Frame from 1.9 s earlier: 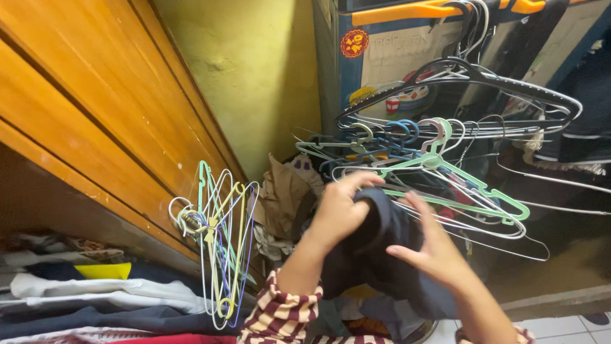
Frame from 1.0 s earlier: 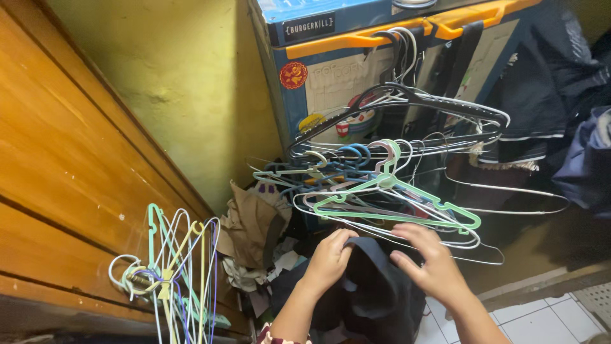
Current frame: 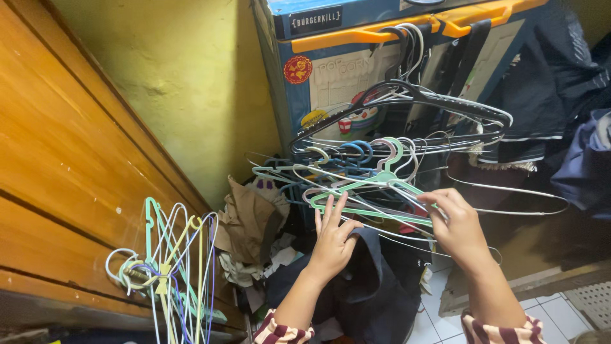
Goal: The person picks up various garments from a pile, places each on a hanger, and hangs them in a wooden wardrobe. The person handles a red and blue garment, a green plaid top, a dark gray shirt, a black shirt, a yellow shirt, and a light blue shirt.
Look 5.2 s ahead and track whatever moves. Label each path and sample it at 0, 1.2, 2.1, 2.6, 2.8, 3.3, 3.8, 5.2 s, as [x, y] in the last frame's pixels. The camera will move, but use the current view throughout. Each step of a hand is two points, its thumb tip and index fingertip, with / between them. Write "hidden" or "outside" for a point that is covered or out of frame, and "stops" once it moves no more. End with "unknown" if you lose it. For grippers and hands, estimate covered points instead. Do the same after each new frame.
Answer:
dark gray collared shirt: [368, 287] [318, 320] [319, 309] [317, 305] [318, 301] [315, 298] [318, 301] [326, 302]
white wire hanger: [382, 196] [297, 230] [308, 282] [312, 257] [311, 258] [308, 261] [298, 276] [322, 266]
left hand: [357, 235]/[361, 230] [275, 277]/[274, 268] [284, 266]/[289, 258] [259, 261]/[260, 245] [252, 260]/[255, 244] [251, 257]/[249, 254] [254, 263]/[256, 246] [287, 261]/[292, 245]
right hand: [429, 207]/[421, 198] [329, 230]/[321, 228] [326, 259]/[323, 260] [340, 255]/[341, 254] [343, 259]/[344, 256] [343, 265]/[337, 262] [352, 260]/[339, 269] [329, 244]/[329, 253]

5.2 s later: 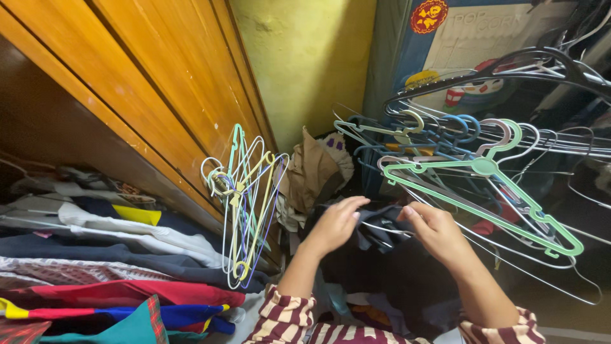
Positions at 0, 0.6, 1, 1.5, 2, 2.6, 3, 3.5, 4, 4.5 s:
dark gray collared shirt: [387, 263] [394, 271] [391, 270] [384, 259] [388, 258] [382, 261] [385, 262] [400, 255] [409, 257] [417, 254]
white wire hanger: [391, 229] [392, 231] [392, 232] [372, 219] [375, 217] [368, 219] [373, 227] [396, 217] [422, 225] [424, 205]
left hand: [359, 214]/[366, 201] [395, 243]/[395, 233] [378, 232]/[381, 227] [351, 216]/[355, 213] [356, 220]/[357, 214] [348, 219]/[350, 213] [351, 223]/[355, 218] [355, 211]/[359, 186] [342, 194]/[340, 195] [361, 201]/[360, 196]
right hand: [407, 210]/[403, 220] [396, 217]/[393, 224] [400, 221]/[396, 218] [430, 253]/[432, 252] [437, 248]/[446, 247] [430, 272]/[449, 276] [443, 256]/[457, 269] [464, 252]/[457, 242] [488, 256]/[480, 234] [501, 246]/[501, 232]

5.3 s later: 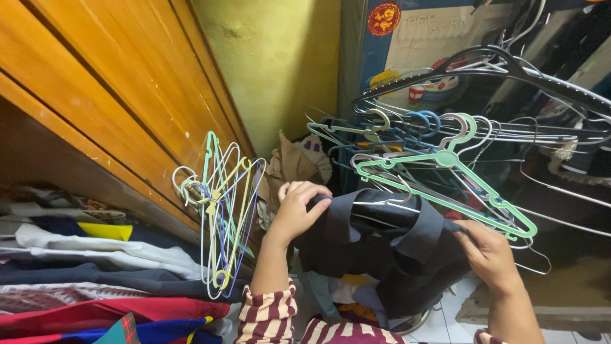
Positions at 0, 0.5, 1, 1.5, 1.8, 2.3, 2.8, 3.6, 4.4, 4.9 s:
dark gray collared shirt: [387, 248] [379, 244] [374, 248] [384, 244] [382, 247] [375, 245] [348, 257] outside outside outside
white wire hanger: [387, 204] [372, 198] [388, 204] [410, 200] [389, 199] [372, 192] [331, 214] [178, 337] outside outside
left hand: [327, 204]/[325, 199] [309, 203]/[306, 189] [284, 188]/[295, 193] [307, 197]/[302, 182] [332, 196]/[332, 191] [319, 190]/[317, 186] [281, 227]/[280, 222] outside outside outside
right hand: [454, 233]/[451, 223] [441, 229]/[436, 217] [462, 235]/[456, 221] [476, 238]/[470, 220] [455, 235]/[452, 218] [439, 228]/[436, 212] [399, 232]/[395, 220] [193, 327]/[160, 318] outside outside

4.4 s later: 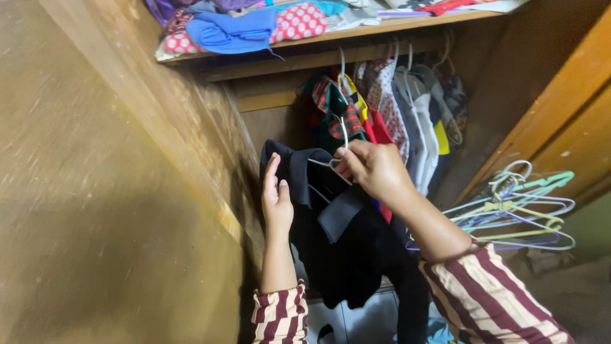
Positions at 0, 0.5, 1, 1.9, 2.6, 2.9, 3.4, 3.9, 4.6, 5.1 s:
dark gray collared shirt: [342, 234] [320, 214] [313, 214] [311, 196] [316, 174] [317, 176] [322, 184] [321, 181] [329, 177] [332, 180]
white wire hanger: [331, 166] [293, 132] [303, 145] [297, 123] [301, 106] [302, 109] [302, 113] [310, 102] [323, 101] [322, 105]
left hand: [283, 182]/[278, 156] [267, 175]/[262, 152] [308, 169]/[299, 150] [296, 127]/[295, 122] [300, 110]/[301, 103] [303, 115]/[303, 110] [323, 150]/[296, 119] [323, 144]/[313, 115] [338, 144]/[323, 114] [341, 146]/[325, 117]
right hand: [340, 156]/[340, 165] [296, 123]/[301, 135] [301, 144]/[304, 151] [303, 132]/[299, 113] [309, 129]/[306, 107] [315, 130]/[310, 115] [331, 150]/[320, 124] [343, 143]/[329, 115] [355, 139]/[349, 118] [357, 143]/[356, 125]

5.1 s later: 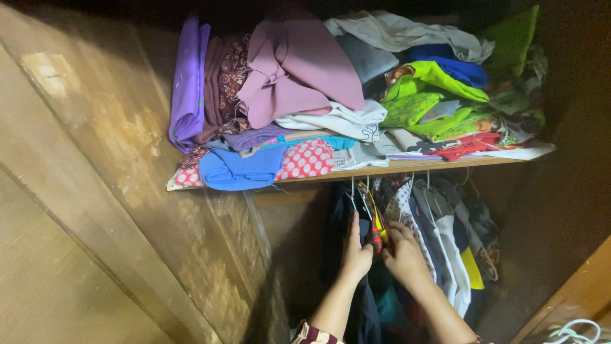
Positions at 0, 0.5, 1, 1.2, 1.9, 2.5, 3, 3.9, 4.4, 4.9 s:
dark gray collared shirt: [355, 282] [354, 279] [355, 277] [353, 274] [366, 247] [366, 247] [366, 247] hidden hidden hidden
white wire hanger: [353, 201] [356, 195] [357, 197] [356, 195] [381, 182] [381, 182] [381, 182] hidden hidden hidden
left hand: [369, 244]/[355, 210] [368, 238]/[358, 206] [379, 239]/[359, 206] [379, 245]/[366, 214] [381, 279]/[374, 242] [441, 322]/[433, 275] outside outside outside outside
right hand: [388, 248]/[388, 227] [389, 240]/[386, 219] [393, 243]/[390, 224] [389, 258]/[390, 236] [408, 300]/[408, 270] [440, 318]/[450, 287] outside outside outside outside

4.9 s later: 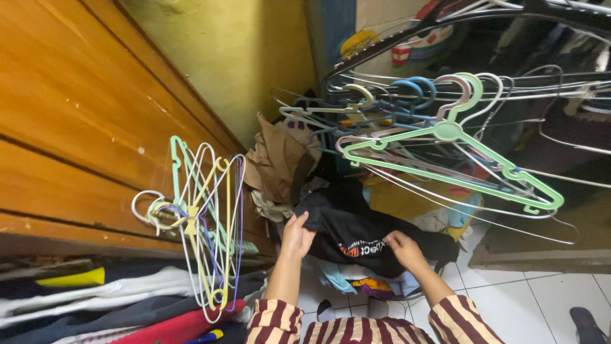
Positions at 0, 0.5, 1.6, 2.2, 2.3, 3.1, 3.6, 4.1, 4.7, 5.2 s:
black printed T-shirt: [358, 232] [364, 230] [347, 235] [347, 237] [343, 235] [333, 226] [355, 219] [358, 201] [384, 261] [375, 254]
left hand: [306, 212]/[309, 202] [311, 197]/[312, 185] [357, 220]/[357, 213] [352, 209]/[359, 218] [348, 208]/[356, 217] [331, 199]/[343, 201] [290, 222]/[296, 208] [264, 189]/[269, 167] [209, 205]/[204, 179] [273, 170]/[273, 162]
right hand: [386, 236]/[385, 237] [372, 256]/[366, 258] [356, 253]/[369, 216] [351, 262]/[367, 236] [353, 255]/[367, 232] [352, 238]/[357, 222] [411, 194]/[411, 184] [456, 199]/[440, 183] [579, 286]/outside [505, 215]/[510, 199]

